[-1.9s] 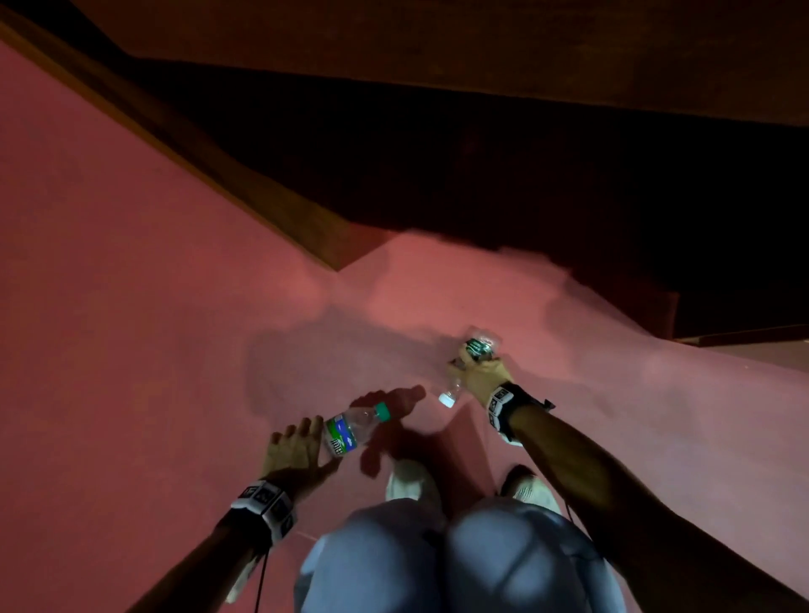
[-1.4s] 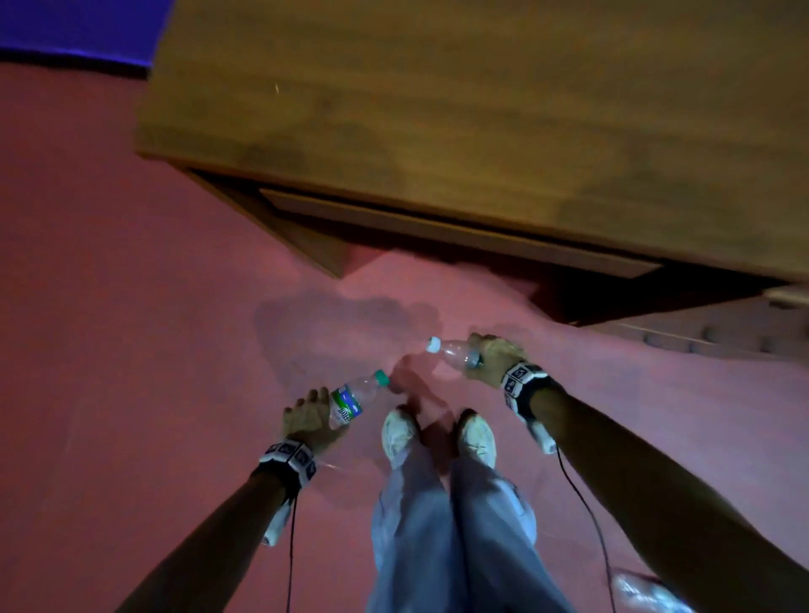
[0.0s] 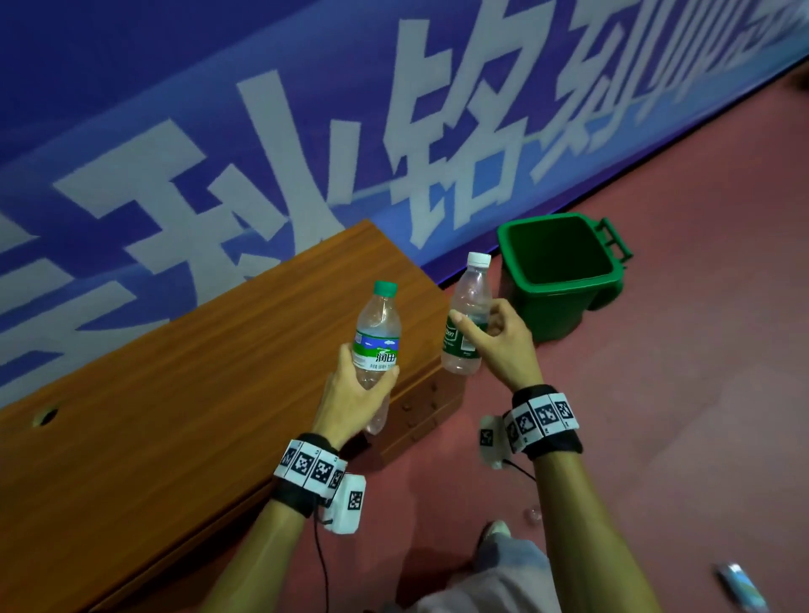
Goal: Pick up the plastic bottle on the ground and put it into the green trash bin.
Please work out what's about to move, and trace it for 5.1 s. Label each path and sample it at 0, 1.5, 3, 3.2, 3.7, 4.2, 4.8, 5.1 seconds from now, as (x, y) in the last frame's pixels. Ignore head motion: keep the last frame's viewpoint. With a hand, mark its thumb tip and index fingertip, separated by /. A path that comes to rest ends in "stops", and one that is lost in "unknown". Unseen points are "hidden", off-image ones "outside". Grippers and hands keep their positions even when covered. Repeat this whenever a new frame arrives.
clear bottle with green cap and blue-green label: (375, 351) (531, 167) hidden hidden hidden hidden hidden hidden
clear bottle with white cap and dark green label: (466, 319) (589, 194) hidden hidden hidden hidden hidden hidden
left hand: (397, 370)/(373, 358) (541, 175)/(524, 173) (546, 262)/(530, 267) (614, 366)/(603, 379) outside outside outside outside
right hand: (454, 317)/(469, 312) (581, 189)/(591, 197) (535, 233)/(514, 237) (577, 312)/(543, 323) (636, 508)/(607, 534) (577, 513)/(519, 523) (644, 410)/(601, 410) (625, 421)/(591, 415)

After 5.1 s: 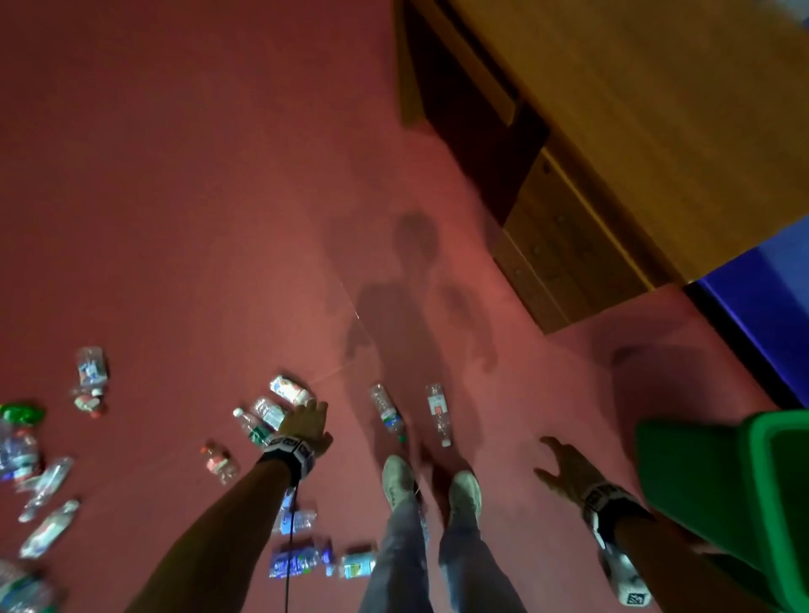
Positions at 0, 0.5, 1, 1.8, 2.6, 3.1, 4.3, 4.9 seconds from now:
clear bottle with green cap and blue-green label: (388, 413) (388, 413) (387, 416) (404, 391) outside outside hidden hidden
clear bottle with white cap and red-white label: (439, 412) (439, 412) (434, 407) (558, 401) outside outside hidden hidden
left hand: (330, 431)/(322, 403) (368, 433)/(384, 403) (363, 430)/(370, 417) (405, 428)/(379, 406) (801, 557)/(785, 476) outside (783, 443)/(775, 425) outside
right hand: (533, 470)/(541, 436) (472, 430)/(455, 407) (443, 415)/(429, 399) (536, 425)/(545, 396) outside outside outside outside/(282, 556)

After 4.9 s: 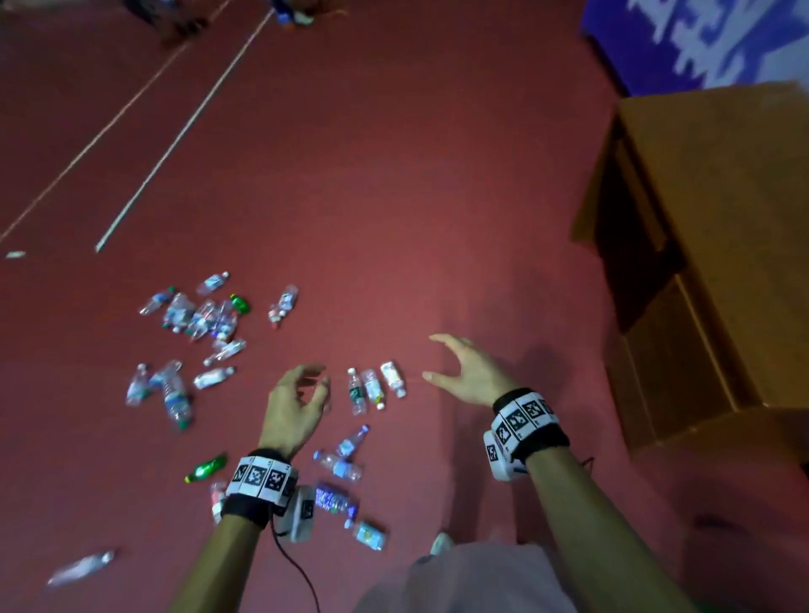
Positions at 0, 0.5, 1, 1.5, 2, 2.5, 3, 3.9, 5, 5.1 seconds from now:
small clear bottle with lavender-blue cap: (351, 442) (351, 442) (351, 442) (351, 442) (359, 438) (319, 410) (278, 296) (485, 202) outside outside
white-capped bottle with grapefruit label: (393, 378) (393, 378) (393, 378) (393, 378) (392, 377) (372, 346) (331, 252) (579, 223) outside outside
left hand: (325, 381)/(325, 371) (263, 380)/(256, 375) (271, 389)/(252, 389) (348, 448)/(337, 447) (359, 443)/(353, 439) (325, 414)/(309, 412) (294, 298)/(273, 300) (487, 229)/(484, 207) outside outside
right hand: (427, 375)/(431, 338) (376, 342)/(384, 319) (379, 319)/(384, 301) (402, 356)/(384, 353) (390, 373)/(383, 372) (379, 350)/(379, 338) (333, 267)/(344, 259) (550, 230)/(580, 236) outside outside

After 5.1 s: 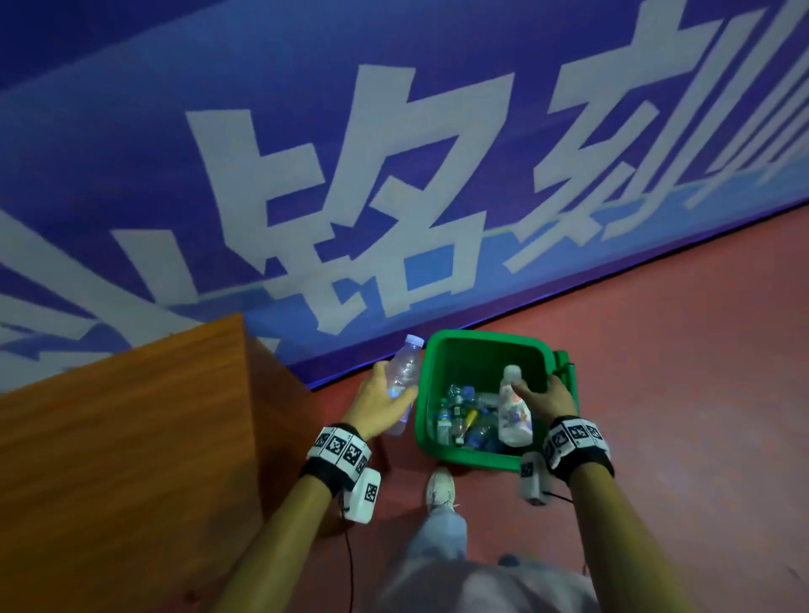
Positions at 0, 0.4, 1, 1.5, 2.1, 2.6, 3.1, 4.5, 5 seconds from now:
small clear bottle with lavender-blue cap: (402, 379) (452, 350) (488, 343) hidden hidden hidden hidden hidden hidden
left hand: (416, 390)/(397, 377) (465, 370)/(440, 350) (436, 293)/(427, 286) (356, 502)/(330, 494) unknown
right hand: (512, 382)/(545, 379) (533, 337)/(544, 333) (513, 270)/(515, 261) (394, 407)/(376, 391) unknown

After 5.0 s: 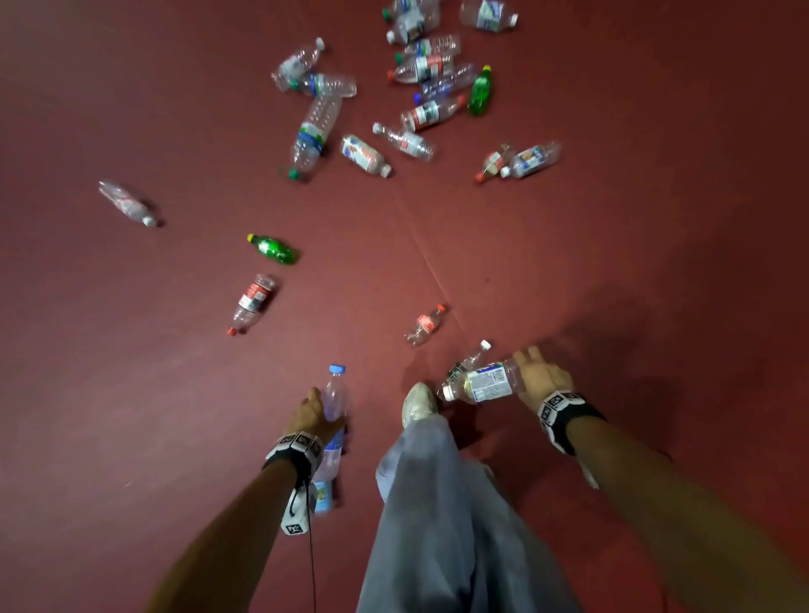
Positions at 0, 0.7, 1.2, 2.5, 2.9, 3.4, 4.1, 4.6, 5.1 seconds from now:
clear bottle with light blue cap and blue label: (332, 411) (370, 216) hidden hidden hidden hidden hidden hidden hidden
wide white-capped bottle with white, blue and lime label: (484, 382) (631, 25) hidden hidden hidden hidden hidden hidden hidden
left hand: (343, 408)/(324, 405) (420, 211)/(320, 135) unknown
right hand: (520, 383)/(517, 361) (628, 138)/(660, 152) unknown

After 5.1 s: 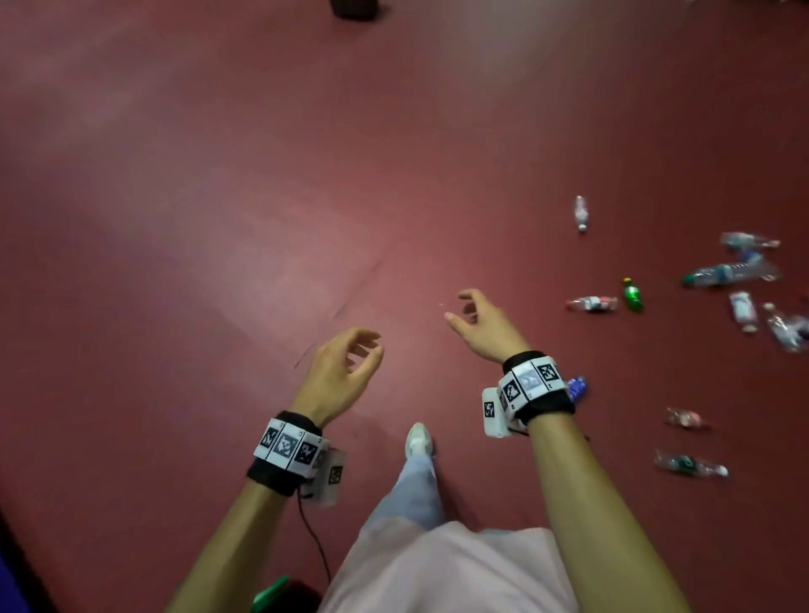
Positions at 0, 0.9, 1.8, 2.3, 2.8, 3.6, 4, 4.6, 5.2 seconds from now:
bottle with purple-blue label and dark blue cap: (575, 389) (575, 389) (575, 389) (569, 390) (564, 390) (794, 297) outside (796, 266) outside
clear bottle with white cap and dark green label: (688, 465) (688, 465) (688, 465) (688, 462) (701, 462) outside outside outside (527, 470)
left hand: (379, 350)/(381, 341) (629, 265)/(629, 255) (635, 348)/(625, 331) unknown
right hand: (446, 316)/(458, 300) (715, 394)/(737, 406) (794, 465)/(803, 469) (696, 434)/(697, 448) (698, 441)/(701, 444) outside outside outside (591, 526)/(525, 421)

